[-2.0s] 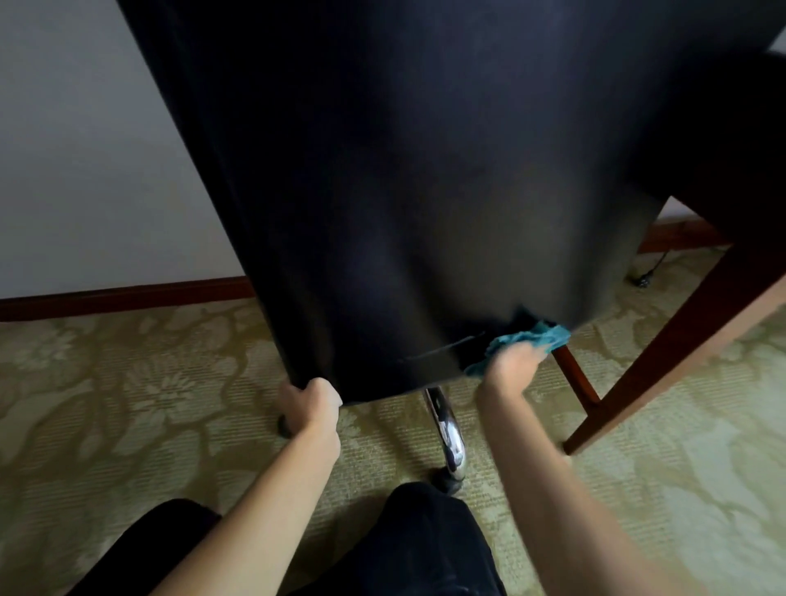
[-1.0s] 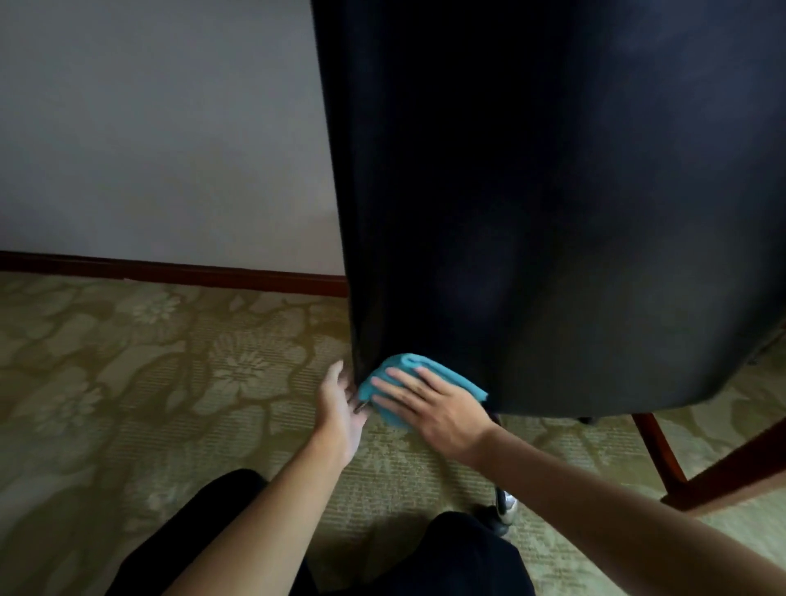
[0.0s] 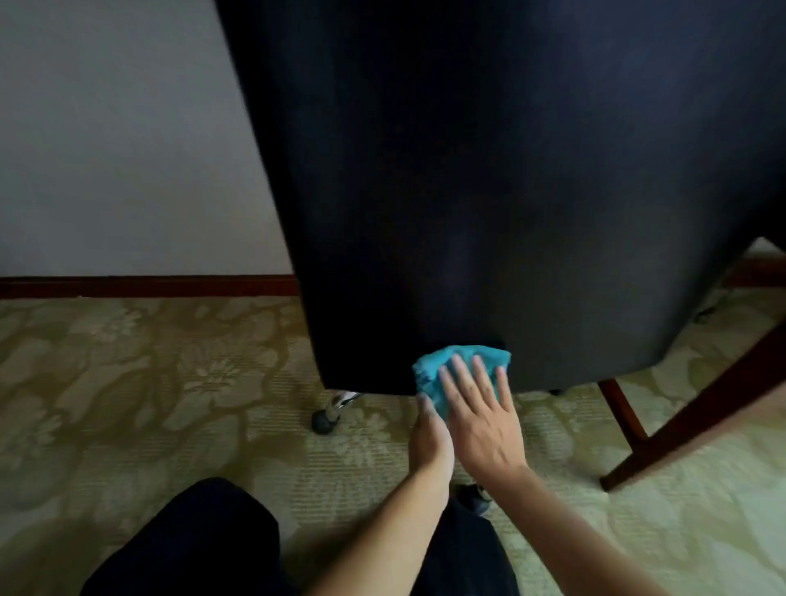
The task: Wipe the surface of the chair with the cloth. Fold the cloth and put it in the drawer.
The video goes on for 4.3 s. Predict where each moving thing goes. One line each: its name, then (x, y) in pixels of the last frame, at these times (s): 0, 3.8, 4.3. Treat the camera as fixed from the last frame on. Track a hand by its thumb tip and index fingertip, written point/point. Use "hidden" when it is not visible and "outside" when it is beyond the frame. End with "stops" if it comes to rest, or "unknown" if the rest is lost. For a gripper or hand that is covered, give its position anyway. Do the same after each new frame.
teal cloth: (459, 371) (659, 31) (361, 120)
left hand: (424, 392)/(446, 406) (628, 32)/outside (344, 131)/(318, 45)
right hand: (448, 408)/(448, 359) (638, 75)/outside (408, 122)/(394, 76)

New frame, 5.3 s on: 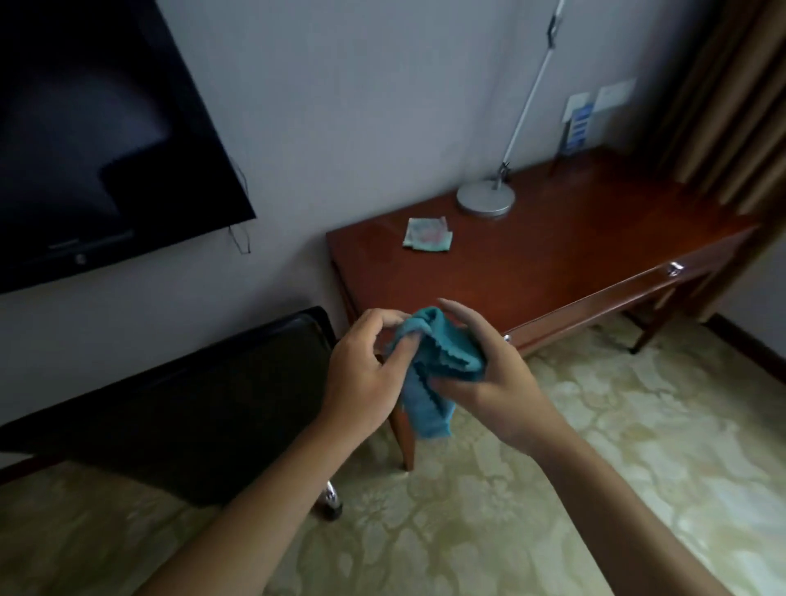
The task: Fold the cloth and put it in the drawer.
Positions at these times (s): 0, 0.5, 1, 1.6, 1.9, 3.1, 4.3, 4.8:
teal cloth: (432, 362) (561, 304) (532, 228) (495, 201) (481, 212) (493, 293) (475, 292) (413, 267)
left hand: (419, 331)/(413, 330) (549, 239)/(538, 260) (517, 176)/(510, 202) (489, 174)/(488, 170) (472, 183)/(470, 181) (492, 281)/(489, 284) (470, 282)/(469, 286) (403, 255)/(395, 257)
right hand: (430, 382)/(433, 304) (592, 222)/(575, 246) (552, 174)/(543, 198) (500, 172)/(508, 167) (501, 179)/(503, 173) (517, 274)/(514, 274) (492, 269)/(488, 270) (431, 252)/(432, 244)

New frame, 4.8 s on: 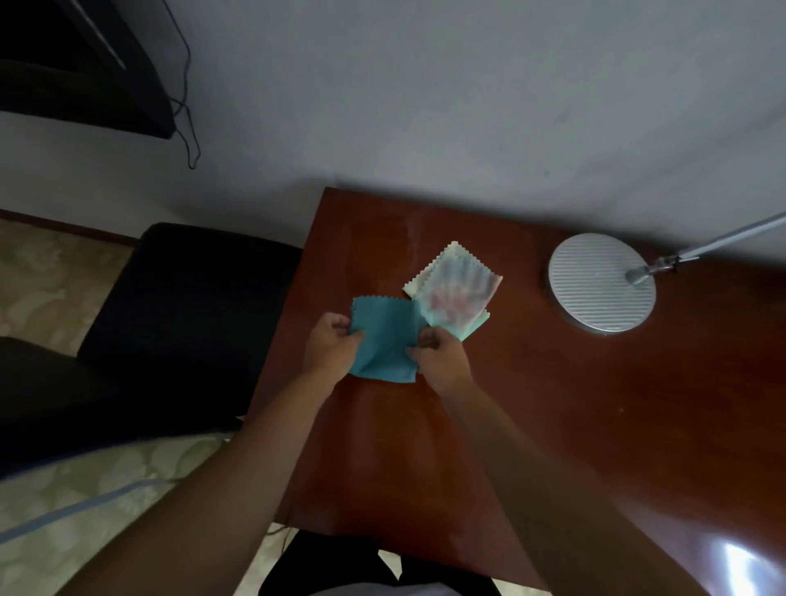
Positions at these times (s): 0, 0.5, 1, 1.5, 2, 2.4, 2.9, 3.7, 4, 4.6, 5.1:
teal cloth: (384, 338) (355, 310) stops
pale pink-stained cloth: (454, 290) (453, 292) (460, 298) (456, 314) (463, 345) (456, 356) (447, 370) (449, 339) stops
left hand: (363, 329)/(351, 323) (397, 282)/(396, 267) (426, 282)/(422, 287) (422, 312)/(423, 314) (429, 341)/(431, 322) (423, 354)/(416, 357) (413, 369)/(401, 375) (415, 352)/(408, 324) (401, 391)/(403, 379) (382, 560)/(387, 561) (405, 558)/(402, 562)
right hand: (407, 354)/(415, 347) (459, 331)/(467, 333) (470, 331)/(476, 337) (465, 347)/(465, 349) (462, 387)/(472, 384) (473, 388)/(468, 393) (465, 409)/(463, 409) (468, 377)/(480, 366) (452, 425)/(456, 411) (435, 568)/(425, 582) (410, 573)/(405, 584)

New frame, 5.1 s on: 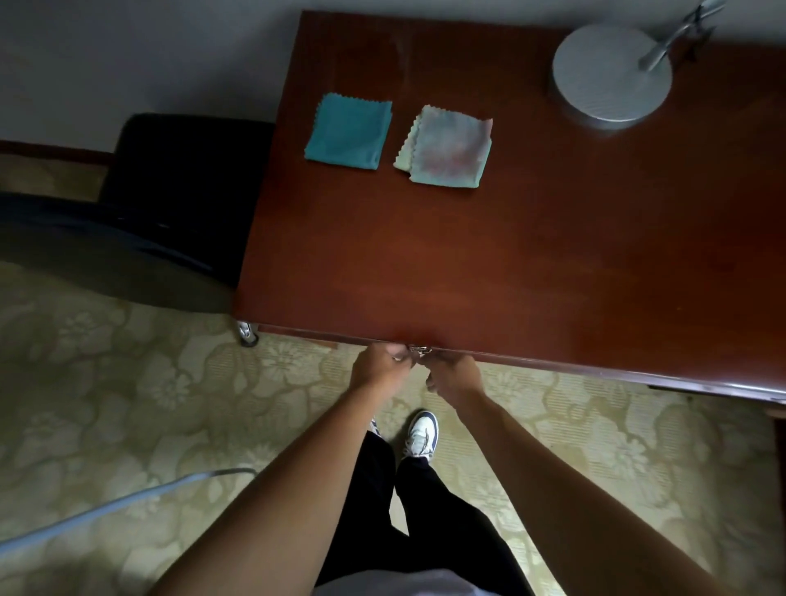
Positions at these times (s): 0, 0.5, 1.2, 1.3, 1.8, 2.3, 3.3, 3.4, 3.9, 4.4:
teal cloth: (349, 131) (349, 131) (349, 131) (349, 131) (349, 131) (349, 131) (349, 131) (349, 131) (351, 130) (361, 148)
wooden drawer with ring pull: (420, 351) (420, 351) (418, 352) (418, 352) (417, 355) (420, 372) (412, 416) stops
left hand: (417, 352)/(415, 360) (419, 346)/(423, 357) (412, 350)/(421, 360) (415, 357)/(422, 360) (409, 376)/(412, 381) (409, 372)/(406, 357) (384, 395)/(385, 402) (378, 345)/(386, 352) (336, 127)/(322, 119) (338, 158)/(320, 158)
right hand: (423, 362)/(419, 373) (431, 366)/(420, 371) (436, 380)/(429, 355) (432, 381)/(424, 356) (456, 366)/(439, 356) (447, 391)/(438, 368) (417, 406)/(403, 410) (409, 358)/(395, 368) (449, 166)/(463, 161) (471, 163)/(507, 165)

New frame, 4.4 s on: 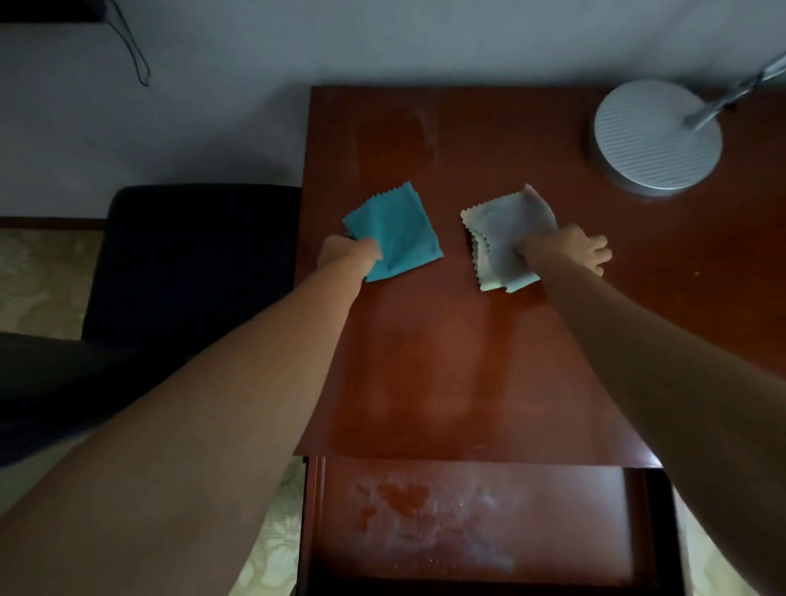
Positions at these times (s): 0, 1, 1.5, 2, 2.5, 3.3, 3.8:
teal cloth: (394, 232) (434, 530) (395, 513) (395, 513) (395, 513) hidden hidden
pale pink-stained cloth: (510, 238) outside outside outside outside hidden hidden
wooden drawer with ring pull: (481, 526) (481, 526) (481, 526) (489, 528) (488, 499) (489, 466) (479, 459)
left hand: (377, 254)/(354, 250) (428, 555)/(427, 507) (386, 575)/(376, 542) outside (422, 568)/(405, 580) (432, 497)/(429, 484) (446, 468)/(438, 460)
right hand: (523, 247)/(561, 244) (503, 542)/(499, 525) (504, 586)/(512, 538) outside/(471, 595) (480, 576)/(504, 586) (481, 510)/(472, 506) (474, 475)/(465, 468)

